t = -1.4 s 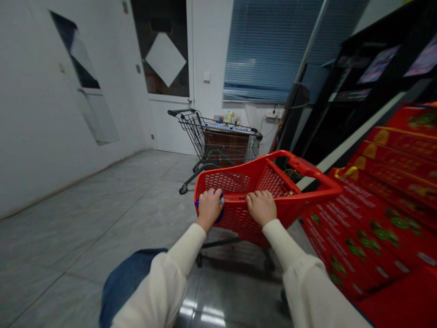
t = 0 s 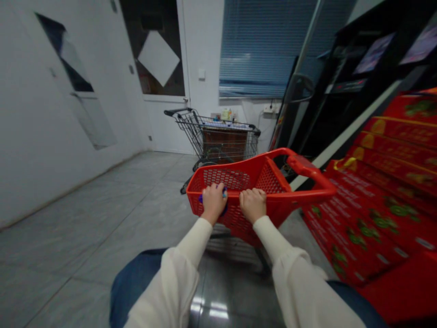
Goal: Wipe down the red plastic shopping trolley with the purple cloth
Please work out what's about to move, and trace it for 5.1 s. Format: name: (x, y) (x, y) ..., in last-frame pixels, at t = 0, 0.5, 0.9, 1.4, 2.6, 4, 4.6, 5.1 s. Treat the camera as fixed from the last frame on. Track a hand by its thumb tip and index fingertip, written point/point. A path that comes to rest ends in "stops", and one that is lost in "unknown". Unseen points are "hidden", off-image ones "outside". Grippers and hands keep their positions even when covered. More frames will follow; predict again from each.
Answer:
red plastic shopping trolley: (249, 193) (245, 194) (242, 195) (242, 194) (238, 193) (241, 192) (234, 189) (234, 190)
purple cloth: (214, 199) (211, 198) (217, 199) (224, 200) (223, 198) (232, 196) (241, 192) (241, 189)
left hand: (223, 192)/(220, 189) (221, 189)/(219, 186) (225, 189)/(223, 186) (232, 190)/(230, 187) (231, 187)/(229, 184) (239, 185)/(238, 183) (250, 187)/(249, 183) (249, 185)/(248, 181)
right hand: (242, 193)/(242, 198) (258, 190)/(260, 194) (252, 190)/(254, 195) (251, 191)/(253, 196) (254, 189)/(258, 192) (266, 189)/(268, 193) (284, 186)/(275, 189) (273, 185)/(266, 190)

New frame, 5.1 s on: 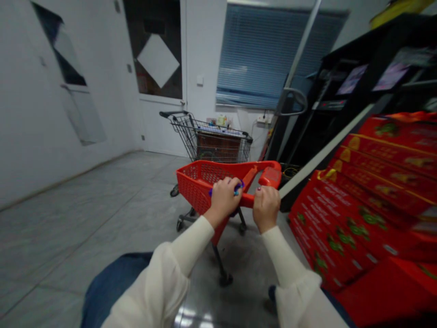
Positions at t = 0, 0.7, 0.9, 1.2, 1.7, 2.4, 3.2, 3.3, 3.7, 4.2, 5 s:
red plastic shopping trolley: (223, 193) (226, 187) (229, 190) (230, 192) (230, 192) (229, 190) (229, 192) (230, 192) (232, 193) stops
purple cloth: (229, 192) (232, 195) (220, 191) (224, 191) (224, 191) (214, 188) (200, 179) (200, 180) (207, 182) stops
left hand: (237, 189)/(237, 186) (236, 187)/(237, 184) (225, 182)/(227, 180) (229, 184)/(231, 181) (229, 184)/(231, 182) (221, 179)/(223, 176) (215, 179)/(216, 171) (213, 177)/(212, 170) (222, 180)/(221, 175) (220, 177)/(220, 173) (223, 173)/(220, 170)
right hand: (260, 190)/(254, 195) (255, 186)/(246, 183) (252, 186)/(243, 182) (251, 186)/(243, 183) (251, 187)/(243, 183) (254, 178)/(250, 172) (246, 177)/(243, 172) (246, 177)/(243, 172) (243, 177)/(240, 172) (243, 177)/(240, 172) (255, 181)/(252, 175)

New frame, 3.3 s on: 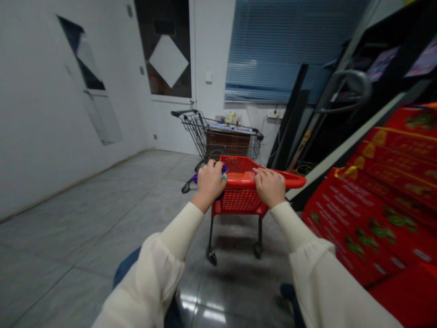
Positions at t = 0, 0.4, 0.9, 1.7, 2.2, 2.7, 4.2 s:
purple cloth: (212, 177) (219, 179) (219, 178) (221, 178) (216, 175) (214, 176) (219, 170)
left hand: (225, 174)/(224, 167) (234, 177)/(233, 172) (232, 174)/(231, 170) (235, 170)/(231, 167) (231, 168)/(228, 165) (227, 168)/(225, 164) (234, 172)/(234, 166)
right hand: (258, 174)/(254, 169) (255, 174)/(251, 169) (254, 174)/(251, 169) (267, 178)/(263, 172) (261, 178)/(258, 172) (264, 179)/(260, 176) (257, 182)/(250, 176)

